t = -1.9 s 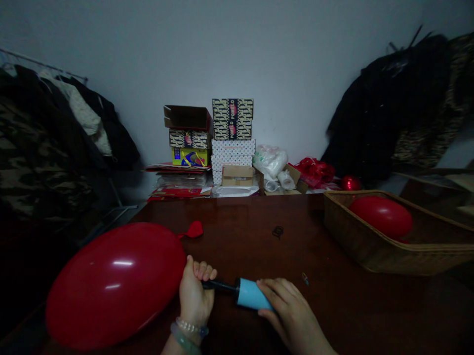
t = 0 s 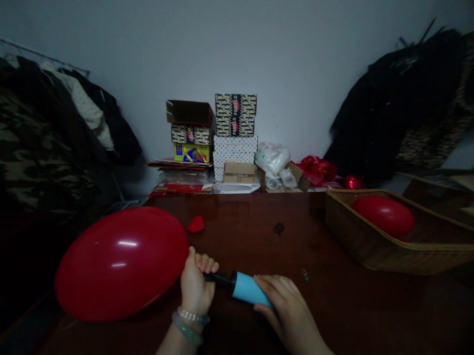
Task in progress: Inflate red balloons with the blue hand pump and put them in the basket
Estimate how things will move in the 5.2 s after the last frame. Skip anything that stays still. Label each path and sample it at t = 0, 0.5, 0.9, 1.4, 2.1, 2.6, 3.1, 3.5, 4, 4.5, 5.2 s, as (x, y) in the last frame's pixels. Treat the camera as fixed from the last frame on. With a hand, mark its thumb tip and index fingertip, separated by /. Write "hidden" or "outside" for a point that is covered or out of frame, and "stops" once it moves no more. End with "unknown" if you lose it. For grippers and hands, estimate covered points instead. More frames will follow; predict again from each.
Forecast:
red balloon: (122, 263) (118, 267) (134, 265) (112, 270) (128, 262) (118, 265) (137, 264) (107, 269) (124, 265) (133, 262) (122, 265)
blue hand pump: (250, 289) (261, 286) (250, 291) (259, 285) (252, 289) (263, 285) (250, 291) (258, 284) (254, 291) (248, 291) (262, 286)
left hand: (195, 244)/(196, 266) (189, 244)/(190, 263) (201, 247)/(202, 269) (188, 242)/(188, 261) (196, 245)/(198, 266) (189, 244)/(192, 262) (202, 247)/(203, 269) (187, 241)/(186, 260) (196, 246)/(197, 267) (200, 246)/(201, 269) (193, 244)/(195, 264)
right hand: (260, 303)/(255, 279) (268, 300)/(262, 278) (257, 306)/(253, 282) (268, 297)/(263, 275) (261, 304)/(257, 279) (271, 298)/(266, 277) (257, 306)/(255, 278) (267, 299)/(262, 274) (263, 304)/(258, 282) (256, 307)/(252, 283) (271, 298)/(265, 277)

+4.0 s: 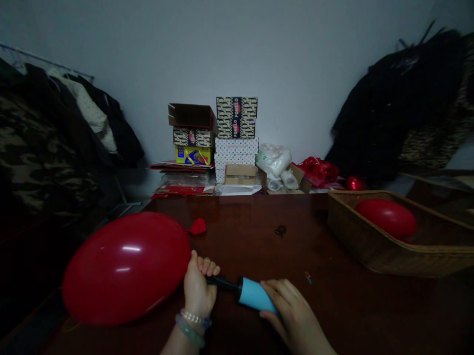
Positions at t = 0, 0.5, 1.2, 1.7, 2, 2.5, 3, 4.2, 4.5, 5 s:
red balloon: (127, 268) (136, 265) (124, 268) (141, 264) (122, 265) (138, 263) (124, 264) (111, 271) (117, 269) (134, 268)
blue hand pump: (256, 295) (250, 296) (264, 291) (253, 298) (260, 291) (255, 298) (257, 291) (261, 286) (264, 288) (251, 294)
left hand: (198, 249)/(198, 270) (202, 249)/(202, 272) (194, 247)/(196, 267) (205, 251)/(207, 274) (194, 247)/(196, 268) (202, 251)/(204, 272) (195, 247)/(196, 268) (190, 244)/(193, 264) (188, 245)/(191, 263) (202, 250)/(205, 273)
right hand: (265, 309)/(260, 286) (259, 312)/(254, 287) (273, 302)/(267, 281) (260, 314)/(256, 289) (268, 306)/(264, 281) (263, 314)/(259, 290) (266, 305)/(263, 281) (270, 299)/(266, 277) (273, 299)/(269, 279) (259, 308)/(256, 285)

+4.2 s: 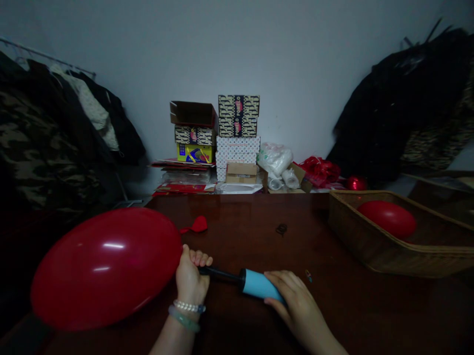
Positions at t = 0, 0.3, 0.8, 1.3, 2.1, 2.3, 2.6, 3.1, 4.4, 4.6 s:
red balloon: (107, 267) (114, 265) (131, 264) (104, 269) (115, 275) (100, 276) (105, 274) (122, 276) (131, 261) (119, 266)
blue hand pump: (259, 285) (263, 287) (249, 292) (261, 283) (250, 289) (257, 283) (263, 284) (258, 288) (249, 296) (247, 295)
left hand: (189, 241)/(191, 261) (187, 242)/(189, 261) (200, 248)/(203, 270) (184, 241)/(185, 258) (197, 245)/(201, 267) (188, 241)/(191, 261) (186, 243)/(189, 262) (199, 248)/(203, 269) (202, 249)/(204, 273) (196, 245)/(199, 268)
right hand: (268, 298)/(265, 276) (272, 298)/(267, 278) (257, 306)/(254, 283) (271, 294)/(267, 273) (259, 305)/(257, 278) (267, 297)/(264, 274) (273, 297)/(268, 274) (266, 302)/(262, 279) (257, 309)/(255, 285) (255, 309)/(253, 285)

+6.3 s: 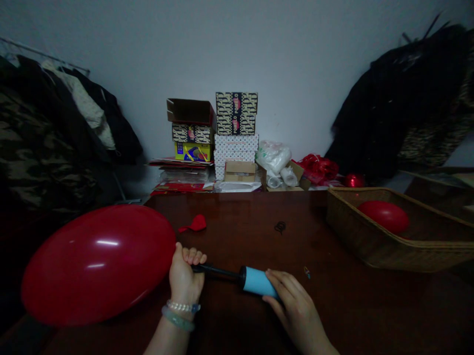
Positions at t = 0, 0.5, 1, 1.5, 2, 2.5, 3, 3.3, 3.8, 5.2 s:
red balloon: (99, 264) (114, 275) (91, 274) (125, 262) (88, 279) (116, 267) (108, 259) (93, 274) (123, 263) (109, 262)
blue hand pump: (260, 282) (250, 286) (259, 277) (249, 288) (260, 276) (252, 285) (253, 283) (261, 276) (250, 286) (258, 282)
left hand: (184, 241)/(185, 260) (197, 245)/(201, 267) (183, 240)/(183, 259) (200, 246)/(203, 269) (183, 238)/(183, 257) (198, 243)/(200, 266) (191, 240)/(194, 263) (182, 239)/(184, 258) (198, 245)/(201, 266) (198, 239)/(205, 263)
right hand: (269, 295)/(266, 274) (258, 300)/(256, 279) (270, 289)/(267, 269) (257, 302)/(254, 280) (271, 290)/(266, 268) (262, 299)/(259, 278) (264, 296)/(262, 274) (272, 289)/(268, 268) (260, 300)/(258, 278) (269, 296)/(266, 273)

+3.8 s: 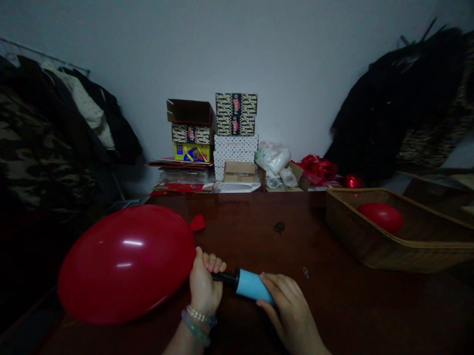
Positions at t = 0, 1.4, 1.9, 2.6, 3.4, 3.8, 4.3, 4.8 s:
red balloon: (127, 263) (114, 262) (104, 278) (125, 271) (120, 273) (126, 268) (123, 228) (153, 222)
blue hand pump: (253, 286) (264, 281) (274, 275) (257, 284) (263, 294) (260, 294) (304, 262) (335, 235)
left hand: (201, 245)/(204, 266) (202, 239)/(208, 263) (188, 239)/(194, 259) (203, 245)/(210, 267) (200, 247)/(205, 269) (207, 247)/(213, 270) (195, 240)/(195, 267) (210, 241)/(207, 267)
right hand: (263, 299)/(261, 278) (272, 296)/(269, 273) (280, 287)/(275, 267) (266, 299)/(262, 277) (272, 307)/(267, 284) (268, 306)/(265, 285) (306, 271)/(305, 255) (335, 243)/(337, 237)

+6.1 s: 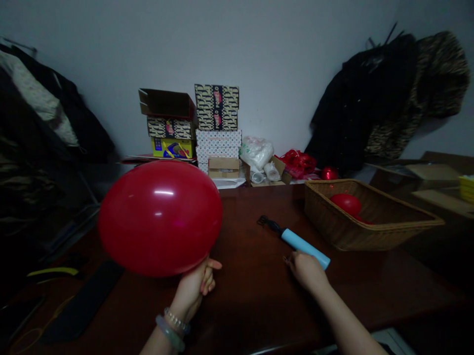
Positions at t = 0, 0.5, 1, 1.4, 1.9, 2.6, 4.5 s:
red balloon: (160, 218) (211, 224) (221, 225) (227, 227) (234, 227) (234, 226) (247, 232)
left hand: (209, 250)/(217, 269) (234, 265)/(241, 275) unknown
right hand: (287, 258)/(291, 265) (242, 275)/(244, 282) unknown

